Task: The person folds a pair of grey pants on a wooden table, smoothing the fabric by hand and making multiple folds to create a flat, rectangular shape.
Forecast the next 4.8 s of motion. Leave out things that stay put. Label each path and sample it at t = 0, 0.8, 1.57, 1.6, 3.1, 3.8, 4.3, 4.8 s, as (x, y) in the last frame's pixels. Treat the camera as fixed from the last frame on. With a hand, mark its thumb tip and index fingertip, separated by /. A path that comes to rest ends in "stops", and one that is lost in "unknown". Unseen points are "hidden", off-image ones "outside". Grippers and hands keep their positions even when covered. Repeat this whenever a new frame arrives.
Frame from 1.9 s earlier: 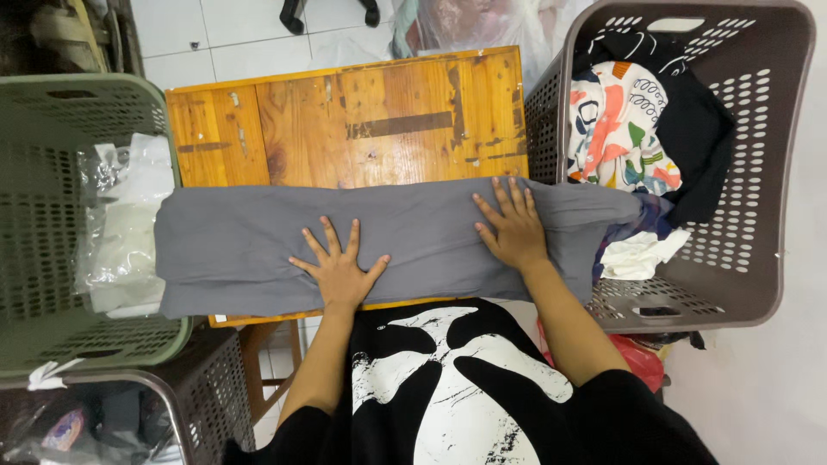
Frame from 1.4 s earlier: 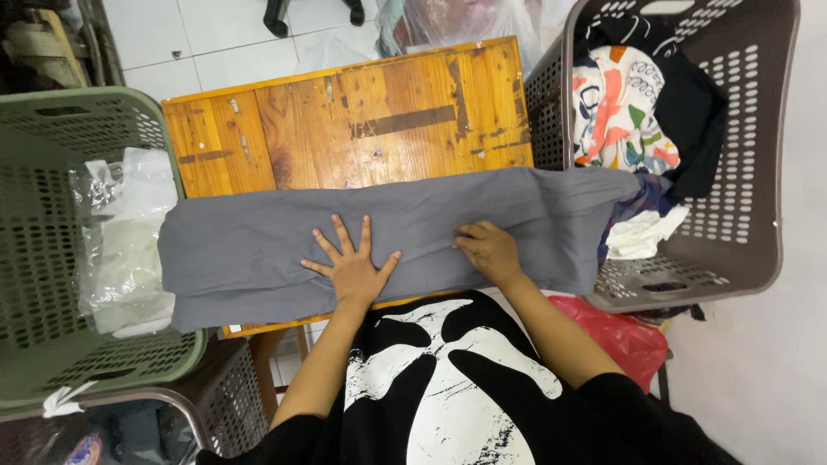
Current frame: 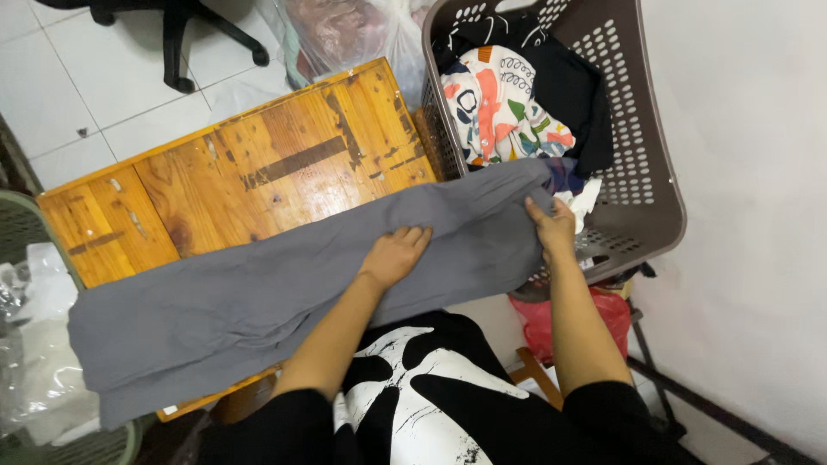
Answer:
grey pants: (323, 284) (317, 290) (324, 289) (324, 290) (229, 308) stops
left hand: (417, 246)/(429, 231) (402, 283)/(411, 241) (402, 283)/(414, 253) (401, 284)/(414, 253) (296, 272)/(291, 261) (271, 276)/(216, 269) (324, 267)/(300, 234) (337, 287)/(297, 249)
right hand: (522, 197)/(530, 198) (548, 208)/(532, 201) (511, 209)/(522, 223) (512, 212)/(523, 225) (320, 285)/(318, 260) (350, 241)/(345, 211) (340, 260)/(332, 227) (377, 249)/(388, 212)

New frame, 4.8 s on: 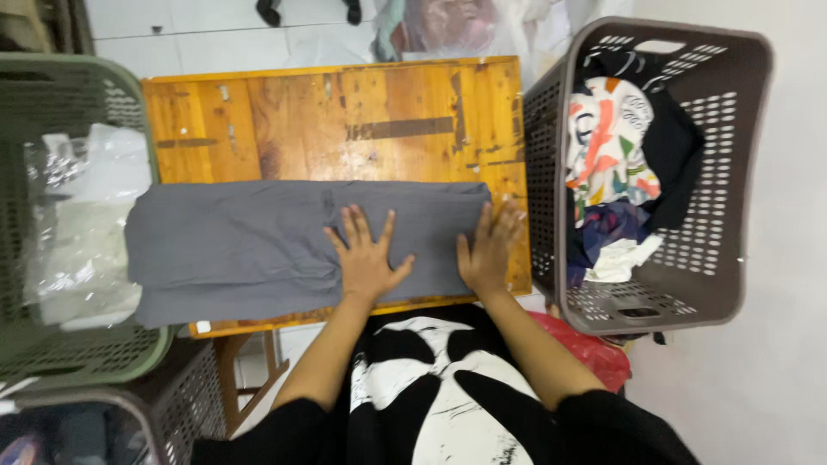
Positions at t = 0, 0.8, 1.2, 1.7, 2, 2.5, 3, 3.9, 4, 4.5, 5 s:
grey pants: (313, 248) (309, 249) (330, 255) (480, 256) (381, 247) (384, 236) (384, 236) (391, 237) (392, 238) (373, 247) (336, 252)
left hand: (414, 261)/(390, 212) (395, 259)/(367, 223) (465, 273)/(435, 225) (464, 252)/(473, 235) (441, 248)/(453, 204) (397, 240)/(362, 207) (415, 235)/(406, 196) (295, 232)/(246, 226) (295, 235)/(260, 231) (269, 252)/(241, 229) (232, 263)/(161, 234)
right hand: (459, 236)/(487, 204) (453, 242)/(467, 234) (544, 257)/(550, 243) (684, 281)/(688, 265) (458, 281)/(485, 237) (476, 231)/(490, 200) (476, 231)/(492, 198) (382, 307)/(363, 267) (391, 305)/(373, 271) (379, 283)/(370, 252) (453, 259)/(463, 232)

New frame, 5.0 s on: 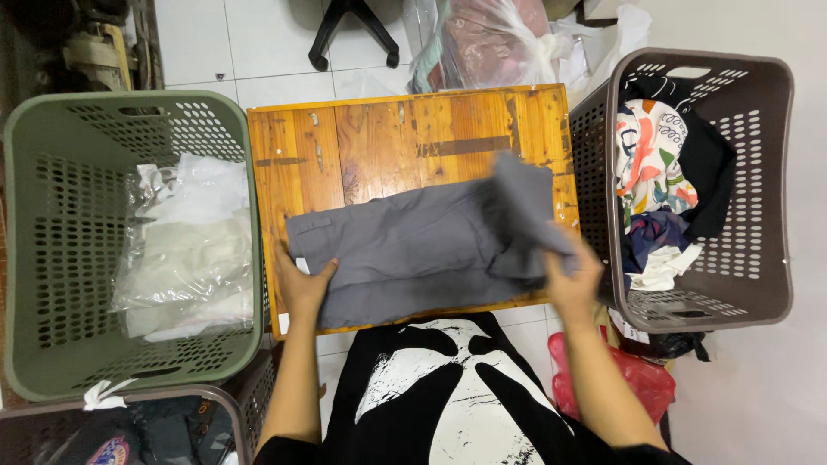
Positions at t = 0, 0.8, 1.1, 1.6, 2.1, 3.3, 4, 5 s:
grey pants: (426, 252) (427, 245) (411, 251) (499, 242) (485, 228) (452, 250) (441, 248) (438, 251)
left hand: (337, 263)/(277, 238) (432, 217)/(435, 204) (410, 226)/(433, 227) (514, 236)/(511, 211) (590, 185)/(573, 141) (425, 241)/(418, 235) (372, 212)/(347, 200) (406, 262)/(392, 232)
right hand: (541, 251)/(554, 225) (483, 280)/(495, 247) (412, 322)/(393, 297) (710, 258)/(742, 236) (635, 243)/(675, 225) (556, 184)/(559, 190) (520, 205)/(524, 178) (557, 231)/(582, 225)

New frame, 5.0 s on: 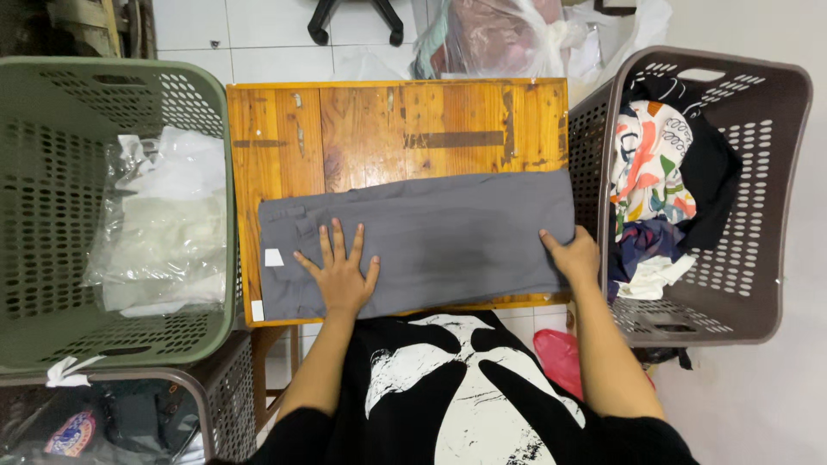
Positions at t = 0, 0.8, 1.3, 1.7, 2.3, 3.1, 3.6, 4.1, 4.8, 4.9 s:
grey pants: (417, 245) (397, 238) (388, 224) (388, 224) (396, 213) (395, 211) (398, 214) (395, 219) (407, 220) (407, 220)
left hand: (376, 258)/(363, 226) (388, 210)/(361, 195) (324, 196)/(299, 172) (377, 267)/(354, 213) (339, 266)/(335, 270) (332, 256)/(326, 258) (368, 248)/(341, 218) (361, 199)/(346, 180) (361, 208)/(348, 177) (374, 224)/(363, 193)
right hand: (540, 235)/(567, 229) (362, 278)/(370, 241) (397, 240)/(404, 206) (412, 294)/(411, 237) (416, 276)/(423, 276) (377, 282)/(379, 268) (425, 239)/(442, 198) (415, 178)/(414, 144) (430, 206)/(441, 169) (434, 220)/(446, 184)

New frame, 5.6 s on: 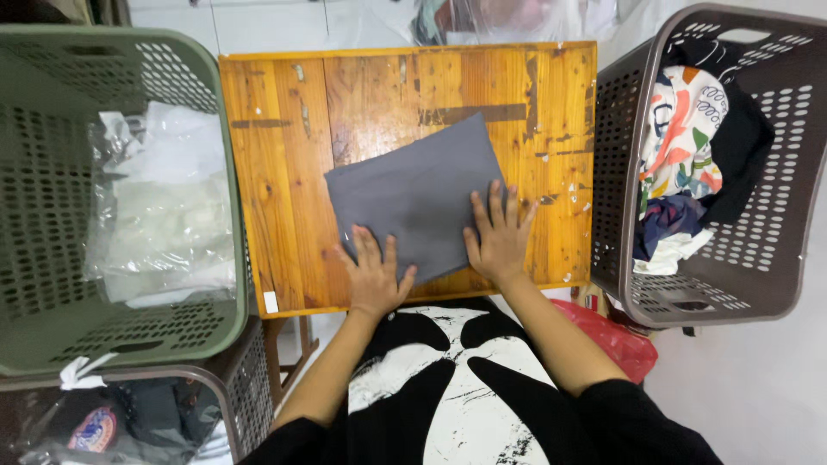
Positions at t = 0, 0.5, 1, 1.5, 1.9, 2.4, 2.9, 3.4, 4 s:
grey pants: (420, 203) (420, 203) (420, 203) (420, 203) (420, 203) (423, 211) (422, 196) (432, 198) (428, 218)
left hand: (414, 269)/(392, 235) (414, 286)/(405, 244) (410, 285)/(403, 247) (411, 301)/(426, 282) (389, 222)/(374, 185) (375, 194)/(324, 180) (378, 234)/(349, 198) (339, 242)/(339, 244) (379, 256)/(348, 256)
right hand: (466, 228)/(471, 193) (422, 278)/(427, 262) (433, 269)/(432, 273) (586, 287)/(555, 276) (482, 227)/(512, 198) (470, 206)/(512, 149) (500, 219)/(507, 164) (515, 227)/(510, 217) (477, 218)/(473, 199)

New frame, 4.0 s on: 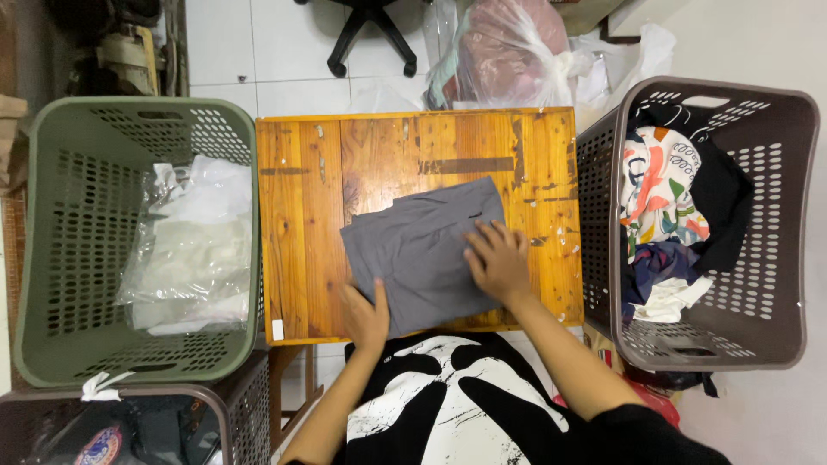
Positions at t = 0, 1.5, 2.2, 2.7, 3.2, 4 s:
left hand: (379, 285)/(352, 285) (413, 188)/(409, 203) (369, 197)/(368, 185) (389, 219)/(370, 196) (392, 254)/(372, 226) (424, 235)/(408, 201)
right hand: (467, 252)/(465, 236) (476, 175)/(477, 176) (483, 180)/(482, 170) (468, 204)/(466, 174) (472, 213)/(474, 184) (476, 226)/(471, 205)

